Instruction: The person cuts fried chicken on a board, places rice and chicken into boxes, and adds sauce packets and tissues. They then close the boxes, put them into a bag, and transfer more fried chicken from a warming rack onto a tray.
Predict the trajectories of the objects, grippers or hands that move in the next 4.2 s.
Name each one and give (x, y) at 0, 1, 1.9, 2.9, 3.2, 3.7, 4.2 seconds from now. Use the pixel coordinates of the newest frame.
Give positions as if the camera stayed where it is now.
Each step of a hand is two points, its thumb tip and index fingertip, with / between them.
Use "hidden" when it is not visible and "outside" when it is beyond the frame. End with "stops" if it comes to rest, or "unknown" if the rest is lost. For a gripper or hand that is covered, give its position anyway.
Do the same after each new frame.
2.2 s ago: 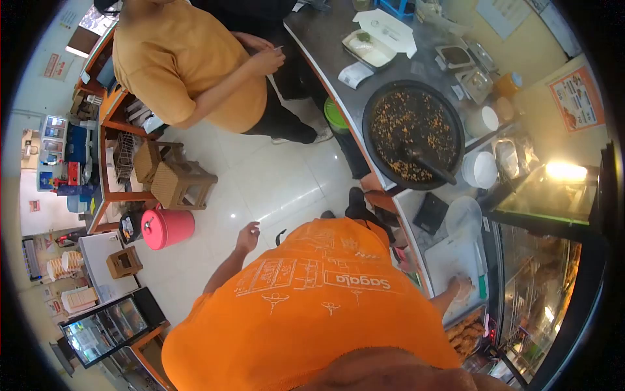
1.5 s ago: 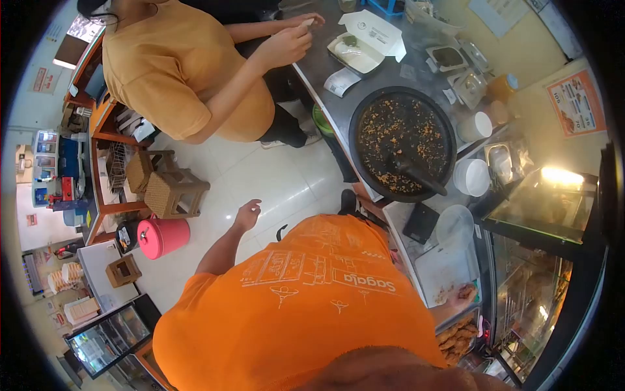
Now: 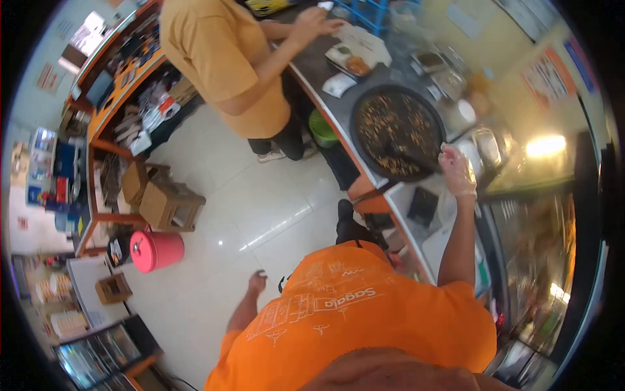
small fried chicken piece: hidden (466, 352) (473, 352) (574, 296) (574, 288) hidden hidden
left hand: (267, 279)/(267, 271) (351, 286)/(353, 278) (368, 299)/(370, 293) (372, 325)/(372, 318) (361, 340)/(361, 333) (346, 301)/(350, 295) (347, 296)/(349, 293)
right hand: (442, 158)/(445, 149) (481, 355)/(485, 350) (471, 356)/(477, 347) (568, 300)/(571, 300) (573, 289)/(573, 291) (539, 321)/(546, 315) (542, 312)/(544, 310)

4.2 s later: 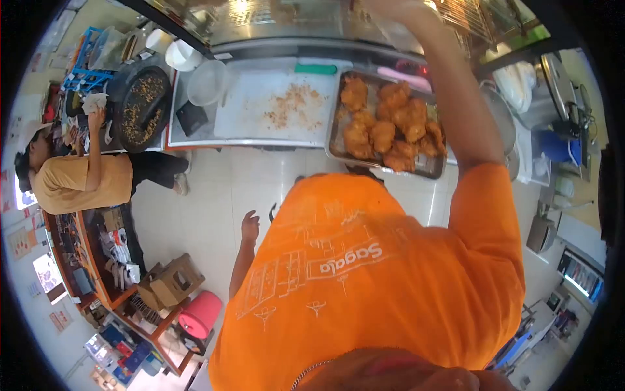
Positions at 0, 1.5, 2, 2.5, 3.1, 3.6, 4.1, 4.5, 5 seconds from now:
fried chicken piece: (412, 117) outside outside hidden hidden hidden hidden hidden hidden
fried chicken piece: hidden (414, 130) (414, 130) (414, 130) (432, 131) (436, 132) (490, 2) outside outside
left hand: (257, 219)/(258, 215) (280, 233)/(278, 227) (288, 227)/(284, 219) (67, 296)/(42, 283) (92, 203)/(77, 145) (104, 139)/(102, 50) (178, 141)/(177, 135) (239, 226)/(240, 227) (285, 235)/(288, 236)
right hand: outside outside outside (403, 92)/(401, 87) (425, 147)/(432, 133) (451, 133)/(452, 128) (508, 22)/(502, 10) outside (481, 11)/(483, 4)

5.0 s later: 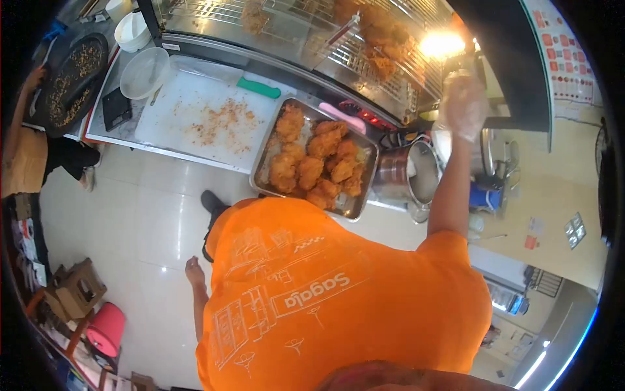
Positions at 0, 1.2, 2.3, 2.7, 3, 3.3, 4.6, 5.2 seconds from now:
fried chicken piece: (342, 170) (417, 127) (474, 47) hidden hidden hidden hidden hidden
oval fried chicken piece: (310, 172) (310, 172) (310, 172) (310, 172) (310, 172) (307, 174) (469, 63) hidden
left hand: (193, 257)/(196, 257) (177, 215)/(177, 214) (192, 240)/(193, 240) (194, 243)/(195, 242) (187, 240)/(186, 238) (179, 231)/(178, 228) (197, 238)/(197, 236) (202, 241)/(202, 240)
right hand: (455, 85)/(459, 78) (413, 136)/(422, 126) (476, 61)/(479, 56) (453, 91)/(455, 84) (322, 152)/(316, 135) (320, 168)/(313, 156) (476, 78)/(477, 68) (488, 81)/(486, 80)

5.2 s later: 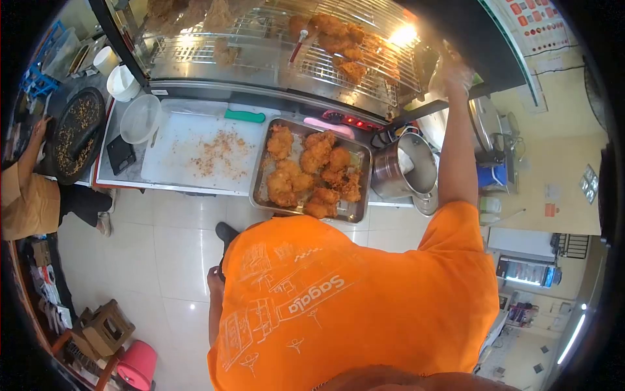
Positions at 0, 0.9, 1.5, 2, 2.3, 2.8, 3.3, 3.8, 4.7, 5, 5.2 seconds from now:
large fried chicken piece: (279, 142) (279, 142) (279, 142) (302, 129) (319, 120) (356, 102) (429, 46) (429, 40) stops
left hand: (219, 267)/(218, 266) (311, 206)/(294, 203) (224, 213)/(218, 210) (221, 286)/(223, 290) (209, 276)/(211, 278) (207, 262)/(206, 261) (197, 238)/(199, 239) (219, 265)/(219, 265) (208, 269)/(207, 267) (206, 264)/(205, 262) (205, 256)/(206, 256)
right hand: (450, 53)/(451, 53) (325, 124)/(319, 120) (288, 157)/(279, 143) (282, 149)/(271, 140) (288, 144)/(276, 129) (379, 104)/(381, 90) (439, 55)/(437, 47) (339, 148)/(332, 136) (347, 153)/(348, 151) (332, 151)/(330, 144) (301, 169)/(290, 159)

